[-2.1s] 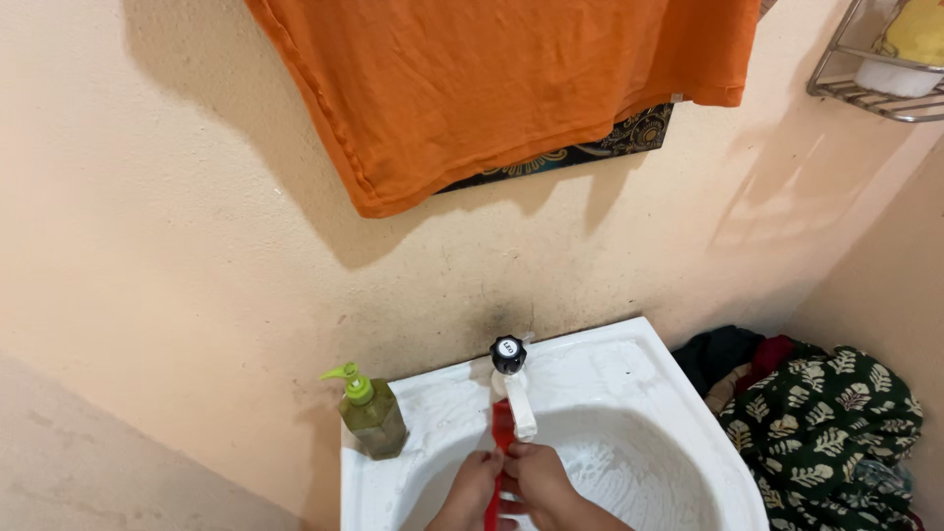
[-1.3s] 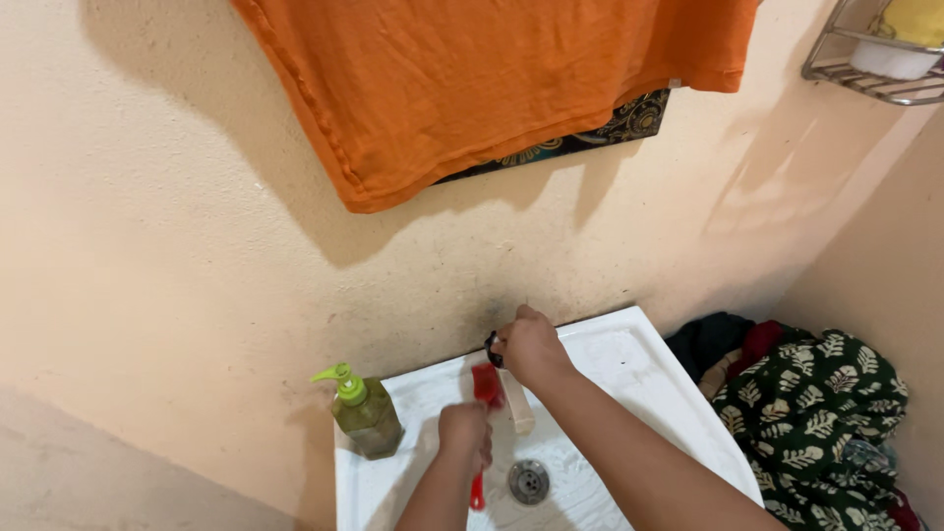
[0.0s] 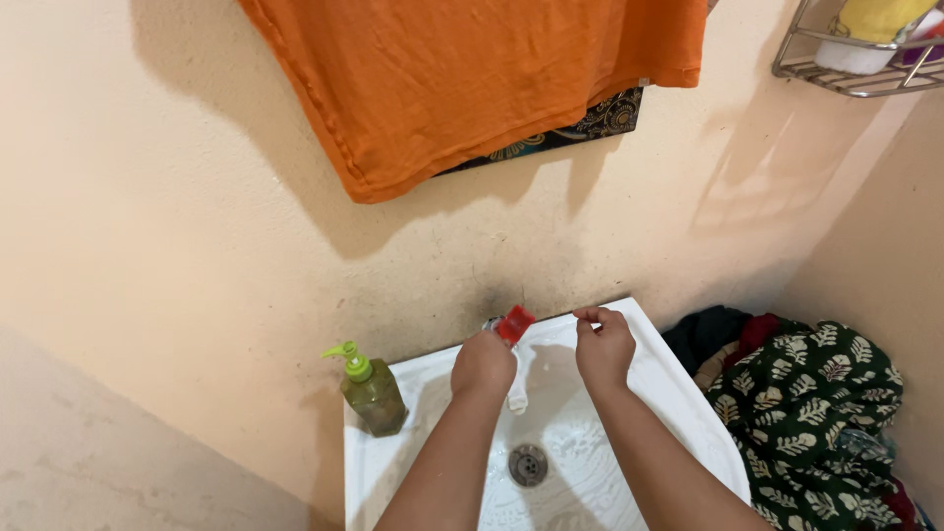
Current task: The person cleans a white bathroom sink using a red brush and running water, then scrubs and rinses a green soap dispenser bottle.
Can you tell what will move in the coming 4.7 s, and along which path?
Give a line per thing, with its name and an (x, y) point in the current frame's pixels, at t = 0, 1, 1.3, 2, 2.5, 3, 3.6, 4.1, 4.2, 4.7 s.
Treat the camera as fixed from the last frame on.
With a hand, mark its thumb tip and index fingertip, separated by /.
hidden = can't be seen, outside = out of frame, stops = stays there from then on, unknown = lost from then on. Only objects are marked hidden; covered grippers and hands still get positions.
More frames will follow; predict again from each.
red scrub brush: (499, 339) (459, 452) (485, 473) (508, 488) (508, 481) (503, 470) (517, 468) (508, 444) (509, 450) (527, 445)
left hand: (502, 347)/(499, 352) (460, 435)/(472, 444) (482, 473)/(483, 484) (507, 478)/(520, 484) (497, 489)/(497, 486) (502, 487)/(502, 482) (516, 464)/(511, 449) (512, 458)/(511, 457) (512, 454)/(512, 451) (492, 465)/(487, 461)
right hand: (583, 319)/(580, 314) (535, 335)/(542, 326) (501, 331)/(505, 323) (537, 391)/(530, 381) (503, 434)/(496, 433) (514, 420)/(513, 417) (528, 449)/(518, 462) (516, 456)/(513, 443) (519, 454)/(511, 448) (524, 452)/(521, 451)

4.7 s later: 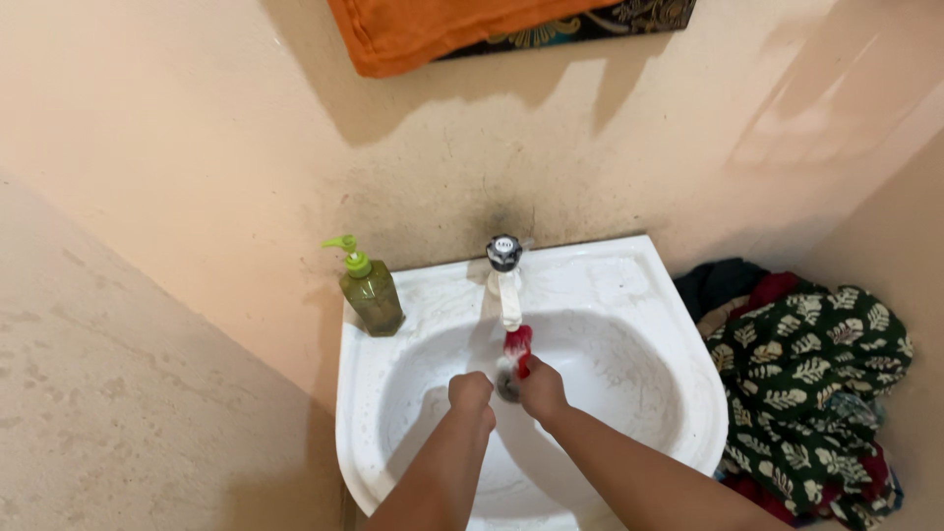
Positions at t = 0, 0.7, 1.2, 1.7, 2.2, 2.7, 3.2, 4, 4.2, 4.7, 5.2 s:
red scrub brush: (525, 369) (551, 365) (506, 356) (543, 351) (594, 379) (586, 402) (596, 354) (667, 336) (659, 365) (630, 345) (602, 329)
left hand: (488, 383)/(484, 379) (493, 385)/(489, 381) (463, 387)/(435, 375) (456, 399)/(433, 378) (480, 363)/(461, 363) (456, 365)/(448, 350) (489, 373)/(476, 358) (562, 317)/(552, 292) (580, 314)/(571, 291) (585, 318)/(580, 297) (579, 320)/(575, 302)
right hand: (521, 375)/(518, 374) (570, 376)/(557, 365) (522, 369)/(510, 355) (556, 361)/(552, 357) (601, 380)/(599, 377) (602, 416)/(599, 409) (609, 378)/(603, 360) (681, 342)/(668, 327) (667, 368)/(654, 355) (637, 354)/(624, 345) (608, 336)/(597, 326)

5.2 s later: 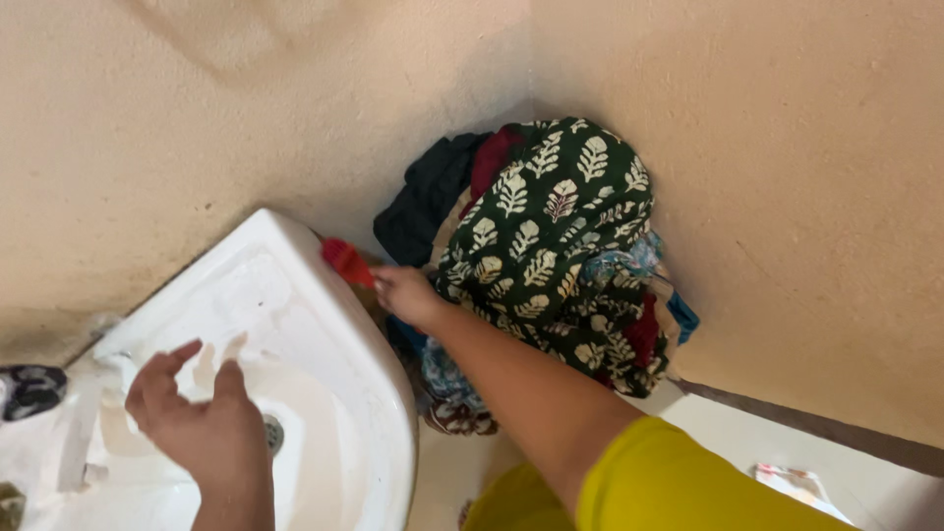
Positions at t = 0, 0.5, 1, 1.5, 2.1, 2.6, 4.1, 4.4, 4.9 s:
red scrub brush: (370, 279) (408, 365) (333, 241) (445, 359) (387, 455) outside outside (282, 526) outside
left hand: (229, 371)/(202, 358) (251, 376)/(226, 362) (233, 407)/(202, 391) (237, 420)/(202, 407) (222, 499)/(151, 479) outside outside outside outside
right hand: (378, 285)/(367, 277) (409, 359)/(397, 347) (340, 238)/(332, 251) (447, 347)/(438, 364) (380, 423)/(375, 441) (378, 522)/outside outside (324, 530)/outside outside

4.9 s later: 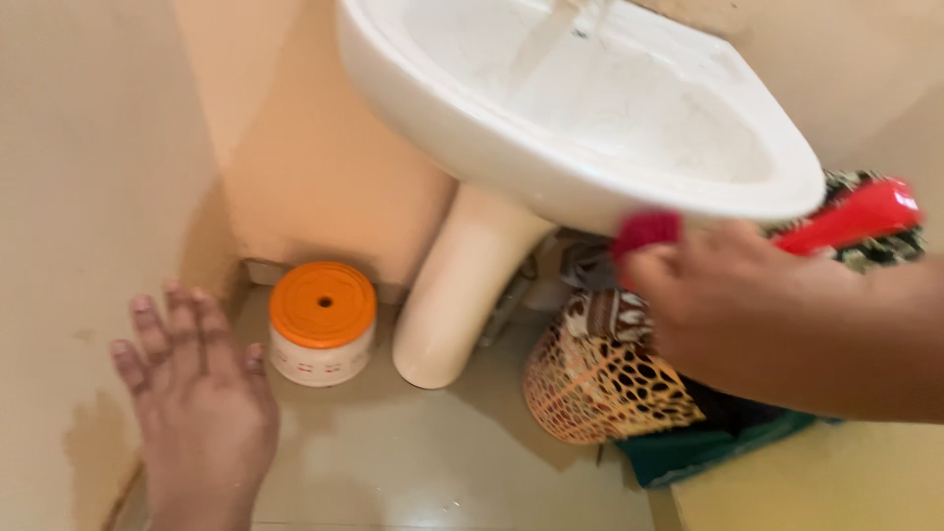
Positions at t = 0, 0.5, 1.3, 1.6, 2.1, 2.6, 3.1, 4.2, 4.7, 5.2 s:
red scrub brush: (760, 240) outside (397, 233) (389, 84) (294, 132) (349, 55) outside (494, 285) (755, 310) (578, 301)
left hand: (254, 350)/(197, 294) (200, 320)/(136, 248) (140, 175)/(57, 74) (142, 131)/(92, 28) (138, 82)/(110, 0) (127, 98)/(100, 31) (129, 86)/(94, 13) outside (513, 47)/outside (504, 197)/(499, 172)
right hand: (714, 313)/(710, 286) (353, 67)/(345, 57) (376, 298)/(366, 284) (288, 105)/(286, 104) (212, 230)/(209, 230) (298, 84)/(300, 87) (320, 56)/(321, 52) (469, 282)/(461, 284) (665, 295)/(687, 340) (555, 302)/(551, 303)

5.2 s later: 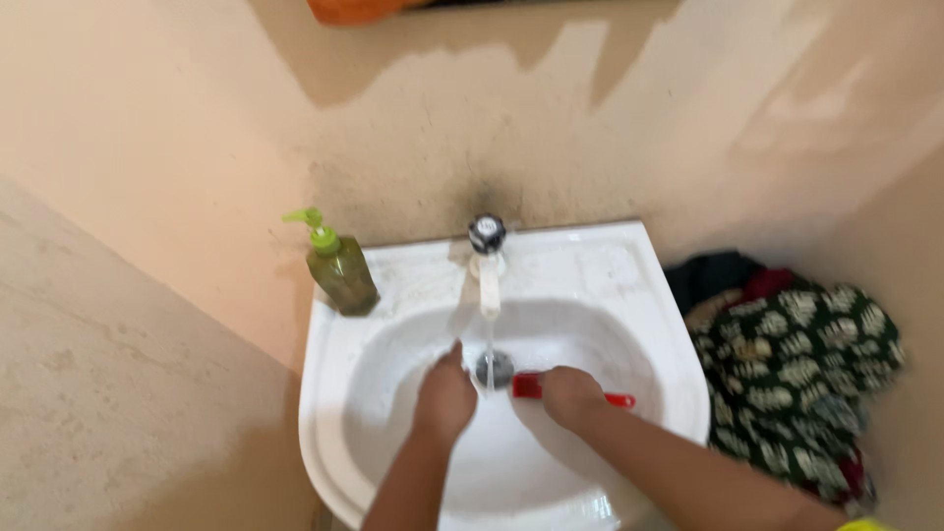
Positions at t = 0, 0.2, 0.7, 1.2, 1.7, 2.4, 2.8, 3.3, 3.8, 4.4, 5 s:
red scrub brush: (563, 391) (502, 373) (531, 365) (565, 394) (525, 335) (531, 358) (509, 341) (526, 336) (541, 281) (530, 294) (530, 299)
left hand: (464, 373)/(459, 341) (477, 383)/(473, 353) (471, 372)/(462, 340) (488, 339)/(499, 333) (456, 326)/(469, 316) (425, 321)/(421, 311) (416, 334)/(413, 329) (414, 309)/(409, 309) (473, 343)/(496, 337) (457, 319)/(471, 298) (467, 315)/(482, 292)
right hand: (542, 400)/(543, 395) (509, 380)/(504, 380) (518, 377)/(517, 378) (527, 392)/(517, 376) (491, 357)/(486, 350) (540, 370)/(528, 348) (520, 350)/(509, 331) (542, 336)/(534, 316) (542, 274)/(533, 268) (535, 297)/(522, 279) (543, 320)/(529, 293)

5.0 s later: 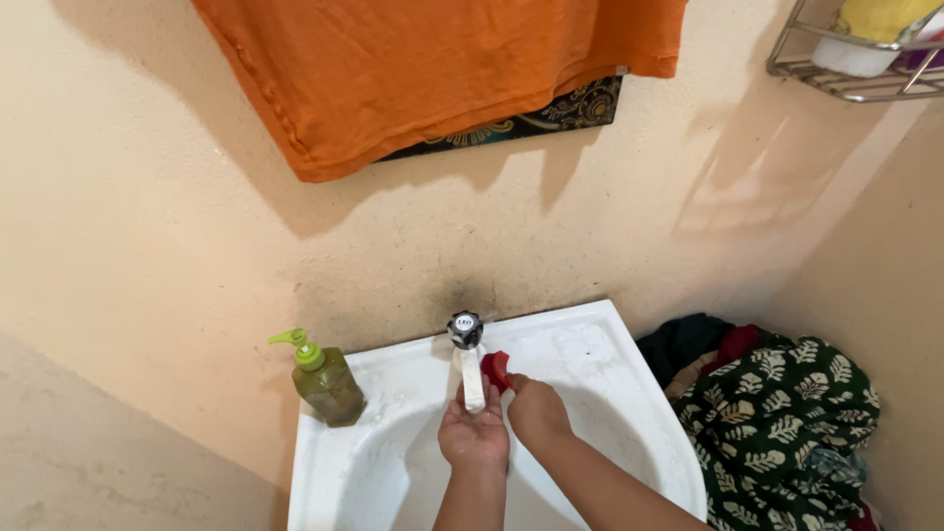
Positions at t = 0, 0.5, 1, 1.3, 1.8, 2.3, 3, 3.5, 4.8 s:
red scrub brush: (509, 383) (511, 379) (513, 383) (515, 395) (519, 474) (481, 504) stops
left hand: (454, 405)/(467, 380) (457, 406)/(469, 382) (426, 386)/(435, 381) (427, 330)/(446, 330) (448, 424)/(462, 424) (442, 412)/(460, 396) (407, 406)/(426, 384) (432, 335)/(432, 336) (433, 428)/(451, 412)
right hand: (527, 402)/(511, 377) (527, 398)/(509, 376) (524, 393)/(508, 374) (527, 402)/(510, 381) (501, 441)/(499, 444) (498, 398)/(482, 393) (448, 382)/(438, 381) (476, 325)/(469, 327) (477, 411)/(464, 408)

